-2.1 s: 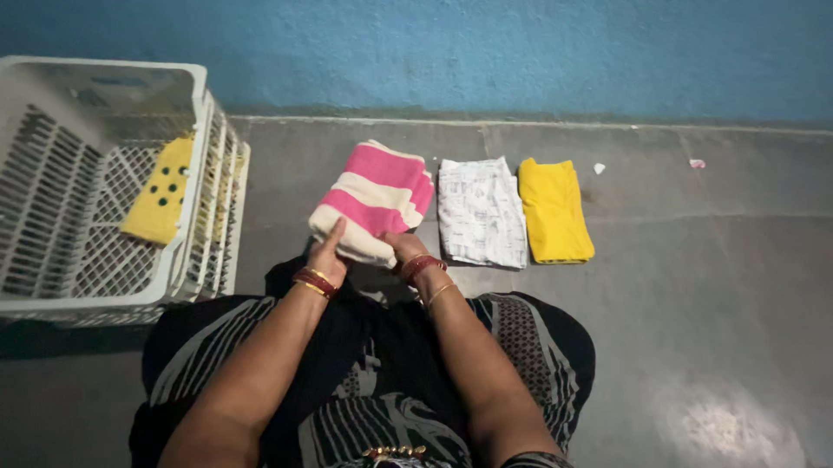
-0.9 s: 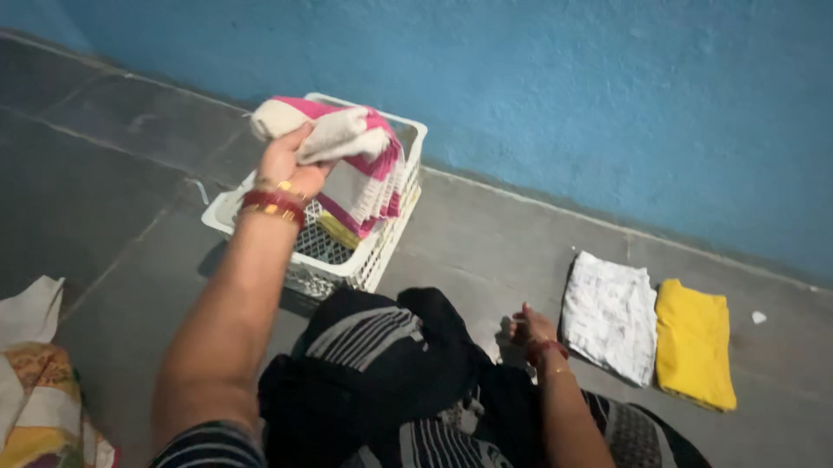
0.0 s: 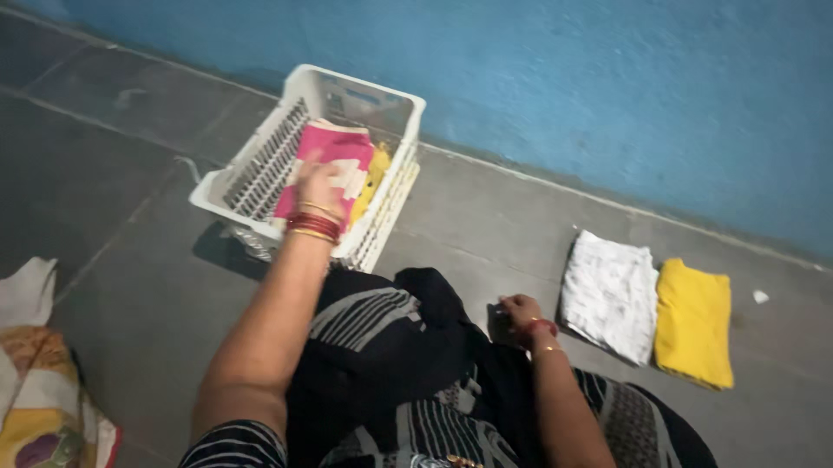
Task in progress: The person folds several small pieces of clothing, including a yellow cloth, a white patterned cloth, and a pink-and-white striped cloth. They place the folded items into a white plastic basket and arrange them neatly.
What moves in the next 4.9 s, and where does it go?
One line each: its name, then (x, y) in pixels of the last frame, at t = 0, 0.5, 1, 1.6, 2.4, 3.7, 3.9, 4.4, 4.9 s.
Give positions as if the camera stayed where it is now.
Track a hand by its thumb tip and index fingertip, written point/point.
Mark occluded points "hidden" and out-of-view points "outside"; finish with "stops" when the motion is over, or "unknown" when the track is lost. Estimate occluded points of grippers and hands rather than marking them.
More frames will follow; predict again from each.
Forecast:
white patterned cloth: (609, 296) (609, 296) (603, 275) (491, 288) (375, 161) (323, 204) stops
plain yellow cloth: (694, 322) (694, 322) (694, 322) (694, 322) (694, 322) (694, 322) (694, 322) (688, 295) (571, 286)
left hand: (334, 168)/(322, 148) (467, 297)/(467, 286) (470, 303)/(468, 290) (481, 281)/(486, 290) (357, 184)/(360, 157) (471, 280)/(471, 255) (478, 319)/(479, 301) (467, 319)/(467, 306) (480, 301)/(477, 298)
right hand: (500, 296)/(502, 302) (529, 287)/(539, 282) (570, 293)/(570, 291) (481, 308)/(478, 300) (554, 314)/(563, 307) (550, 292)/(563, 284) (609, 292)/(625, 292) (650, 323)/(669, 323) (540, 300)/(545, 296)

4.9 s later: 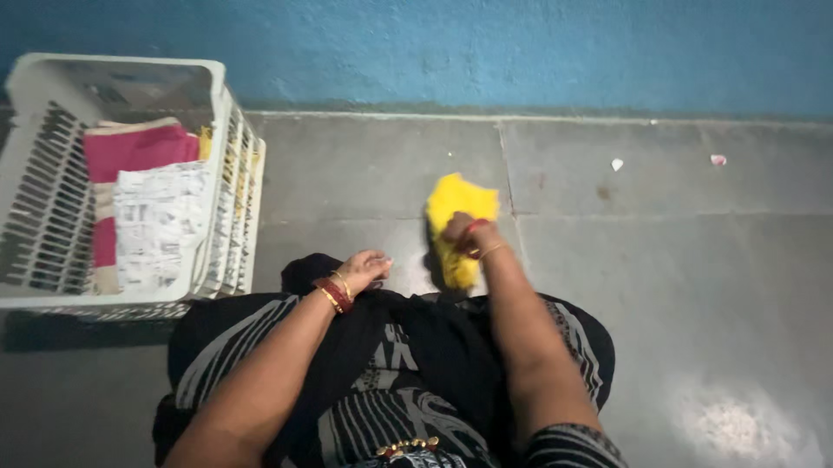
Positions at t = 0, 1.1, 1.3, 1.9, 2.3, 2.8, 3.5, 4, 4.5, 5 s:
plain yellow cloth: (461, 224) (163, 259) (32, 218) (85, 238) (89, 218) (103, 217) (116, 215) (128, 222) (138, 215) (125, 207)
left hand: (389, 260)/(387, 257) (210, 215)/(211, 178) (87, 195)/(84, 151) (104, 234)/(78, 232) (162, 212)/(134, 196) (154, 212)/(138, 211) (187, 213)/(165, 188) (157, 182)/(147, 184) (182, 225)/(141, 212) (115, 197)/(103, 199)
right hand: (449, 236)/(453, 229) (452, 273)/(461, 258) (459, 278)/(459, 263) (464, 282)/(459, 270) (454, 284)/(454, 272) (457, 279)/(447, 272) (440, 286)/(437, 279) (440, 293)/(434, 283) (427, 292)/(433, 284) (432, 294)/(430, 283)

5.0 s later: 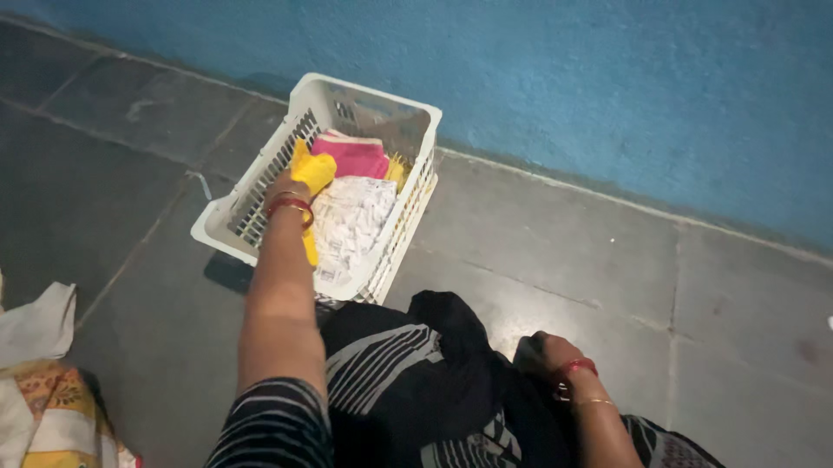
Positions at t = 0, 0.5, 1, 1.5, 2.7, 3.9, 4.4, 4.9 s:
plain yellow cloth: (307, 189) (318, 158) (483, 262) (535, 279) (541, 272) (536, 280) (550, 277) (579, 285)
left hand: (301, 178)/(291, 177) (304, 148)/(312, 133) (479, 262)/(479, 236) (506, 287)/(508, 266) (509, 344)/(510, 335) (497, 342)/(496, 329) (484, 345)/(498, 335) (510, 340)/(522, 319)
right hand: (536, 355)/(536, 342) (534, 341)/(538, 321) (476, 338)/(504, 273) (564, 301)/(590, 287) (581, 310)/(598, 332) (551, 319)/(555, 313) (533, 320)/(526, 295) (591, 325)/(604, 314)

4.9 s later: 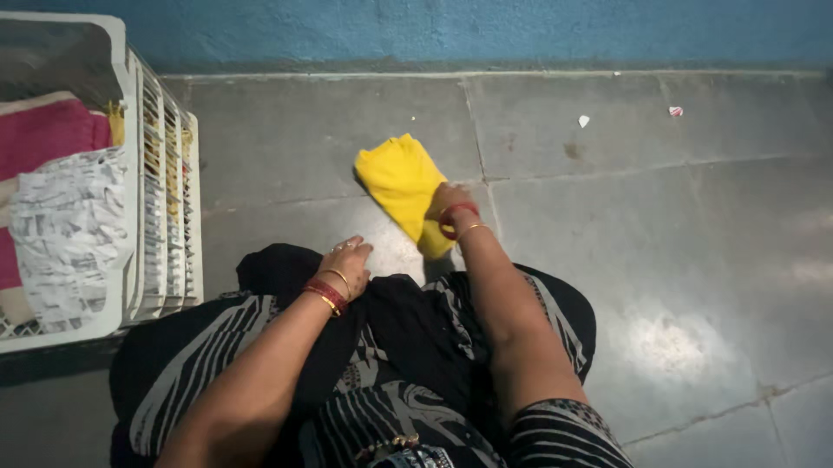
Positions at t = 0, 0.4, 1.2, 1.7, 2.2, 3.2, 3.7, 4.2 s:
plain yellow cloth: (409, 192) (367, 207) (367, 207) (376, 200) (407, 160) (532, 147) (547, 164) (547, 164)
left hand: (367, 272)/(371, 247) (357, 287)/(377, 259) (360, 298)/(382, 267) (363, 251)/(359, 235) (347, 254)/(345, 240) (353, 265)/(351, 250) (350, 269)/(348, 253) (360, 271)/(356, 258)
right hand: (436, 224)/(444, 208) (393, 214)/(390, 204) (430, 171)/(436, 169) (379, 249)/(398, 240) (435, 197)/(441, 179) (512, 168)/(515, 165) (507, 177)/(510, 155) (460, 218)/(451, 175)

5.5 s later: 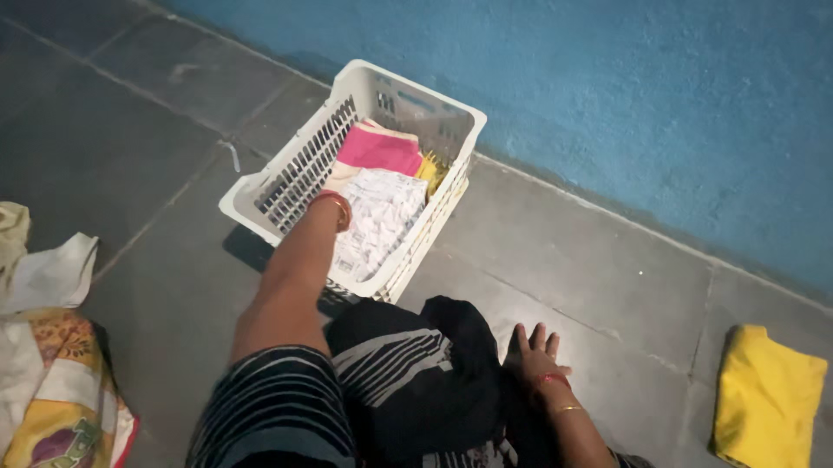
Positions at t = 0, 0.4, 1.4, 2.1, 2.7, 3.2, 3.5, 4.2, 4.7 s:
pink-and-white striped cloth: (372, 156) (372, 156) (372, 156) (372, 156) (372, 156) (372, 156) (372, 156) (372, 156) (368, 194)
white patterned cloth: (376, 221) (373, 215) (577, 324) (587, 320) (673, 336) (683, 336) (668, 349) stops
left hand: (345, 228)/(331, 221) (363, 213)/(350, 200) (533, 282)/(540, 264) (527, 303)/(524, 291) (492, 365)/(502, 346) (486, 378)/(485, 365) (485, 376)/(476, 373) (522, 358)/(533, 345) (333, 206)/(329, 204)
right hand: (519, 373)/(519, 327) (510, 369)/(519, 324) (587, 311)/(611, 291) (510, 339)/(510, 314) (573, 345)/(586, 325) (587, 359)/(596, 326) (592, 331)/(593, 319) (524, 352)/(520, 322) (535, 356)/(536, 329)

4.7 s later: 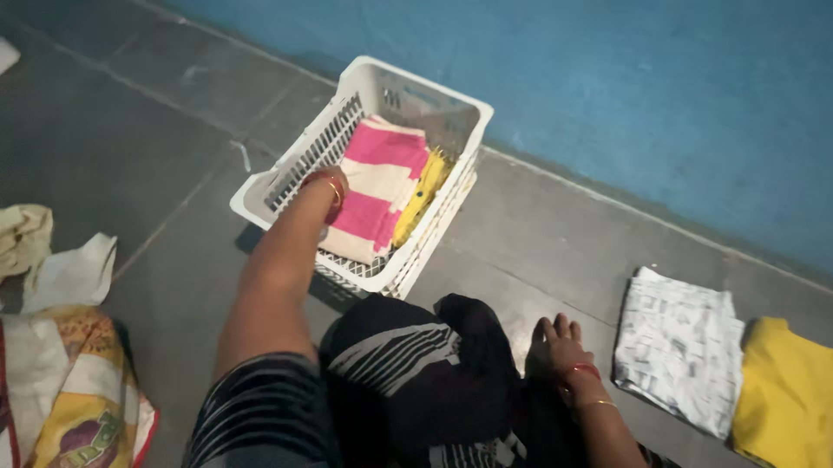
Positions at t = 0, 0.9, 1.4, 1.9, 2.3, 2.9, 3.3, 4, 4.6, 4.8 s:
pink-and-white striped cloth: (372, 186) (373, 173) (426, 143) (528, 265) (460, 318) (422, 337) (416, 336) (422, 337) (431, 332) (428, 333)
left hand: (337, 198)/(333, 196) (345, 177)/(342, 187) (371, 87)/(360, 43) (474, 234)/(487, 242) (400, 300)/(424, 257) (364, 435)/(395, 381) (367, 387)/(385, 366) (374, 339)/(390, 317) (401, 420)/(417, 419) (388, 423)/(408, 417)
right hand: (543, 347)/(543, 320) (543, 354)/(544, 315) (512, 337)/(517, 322) (590, 320)/(664, 300) (500, 393)/(502, 378) (451, 403)/(454, 391) (526, 335)/(520, 315) (488, 365)/(488, 324) (518, 328)/(516, 299) (516, 334)/(515, 309)

